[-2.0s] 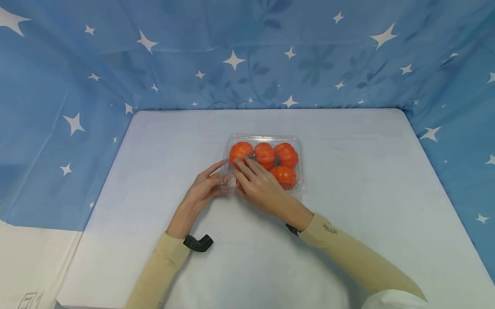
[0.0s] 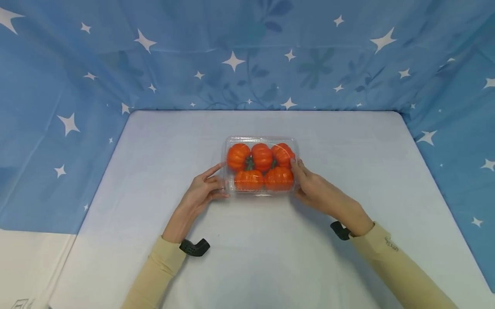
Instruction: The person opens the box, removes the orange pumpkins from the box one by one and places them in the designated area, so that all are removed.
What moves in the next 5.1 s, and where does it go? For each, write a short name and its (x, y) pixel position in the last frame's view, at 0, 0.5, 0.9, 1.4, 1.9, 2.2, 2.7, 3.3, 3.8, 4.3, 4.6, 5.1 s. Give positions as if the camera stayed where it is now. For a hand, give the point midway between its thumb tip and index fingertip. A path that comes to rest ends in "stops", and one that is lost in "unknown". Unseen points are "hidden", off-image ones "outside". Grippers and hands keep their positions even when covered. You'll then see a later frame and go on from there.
clear plastic clamshell box: (261, 166) (261, 165) (261, 158) (259, 153) (254, 158) (252, 158) (251, 161) stops
small orange pumpkin: (283, 154) (283, 154) (283, 154) (283, 154) (283, 154) (283, 154) (283, 154) (283, 154) (283, 154) (273, 166) stops
left hand: (227, 175) (227, 174) (224, 173) (221, 170) (220, 168) (218, 168) (218, 165) (218, 161) stops
right hand: (299, 175) (299, 154) (304, 132) (301, 122) (294, 124) (291, 125) (288, 130) (290, 136) (287, 153) (276, 169) stops

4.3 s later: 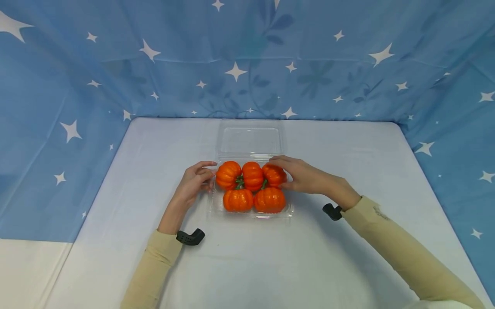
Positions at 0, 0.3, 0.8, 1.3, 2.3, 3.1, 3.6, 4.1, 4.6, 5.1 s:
small orange pumpkin: (275, 175) (275, 175) (274, 177) (274, 176) (280, 173) (294, 162) (305, 157) (301, 150) (302, 145) (303, 144)
right hand: (276, 177) (276, 177) (276, 179) (275, 180) (289, 174) (307, 164) (317, 157) (313, 152) (314, 145) (314, 144)

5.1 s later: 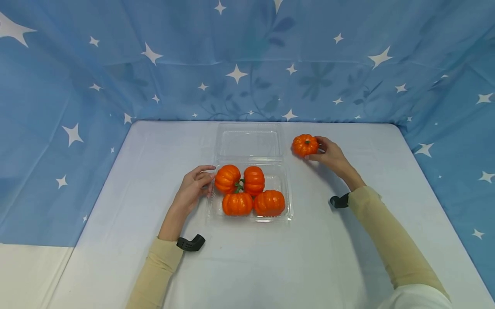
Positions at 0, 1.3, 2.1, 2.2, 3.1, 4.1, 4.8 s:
small orange pumpkin: (254, 180) (254, 180) (254, 180) (254, 180) (254, 180) (258, 177) (271, 174)
right hand: (315, 146) (322, 156) (286, 166) (281, 167) (257, 177) (261, 176) (277, 173)

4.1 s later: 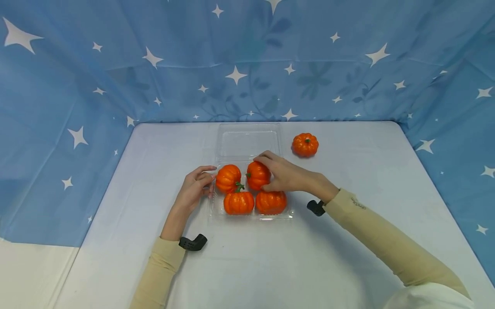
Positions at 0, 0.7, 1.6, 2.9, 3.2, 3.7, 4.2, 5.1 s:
small orange pumpkin: (258, 176) (271, 173) (283, 169) (319, 166) (328, 162) (331, 153) (332, 148) (332, 148)
right hand: (261, 175) (276, 172) (293, 170) (331, 168) (339, 164) (342, 154) (343, 149) (344, 145)

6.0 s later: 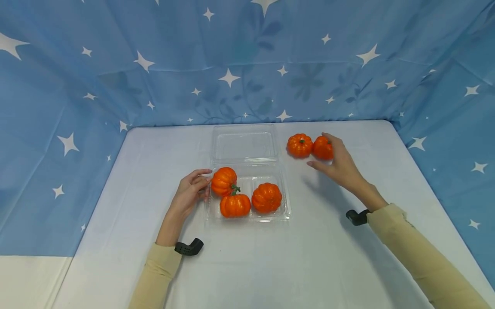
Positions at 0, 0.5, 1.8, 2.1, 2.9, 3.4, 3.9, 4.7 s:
small orange pumpkin: (267, 197) (267, 197) (267, 197) (264, 209) (263, 210) (262, 207) (261, 198) (269, 183)
right hand: (320, 150) (295, 160) (269, 188) (266, 197) (264, 206) (261, 206) (264, 198) (273, 185)

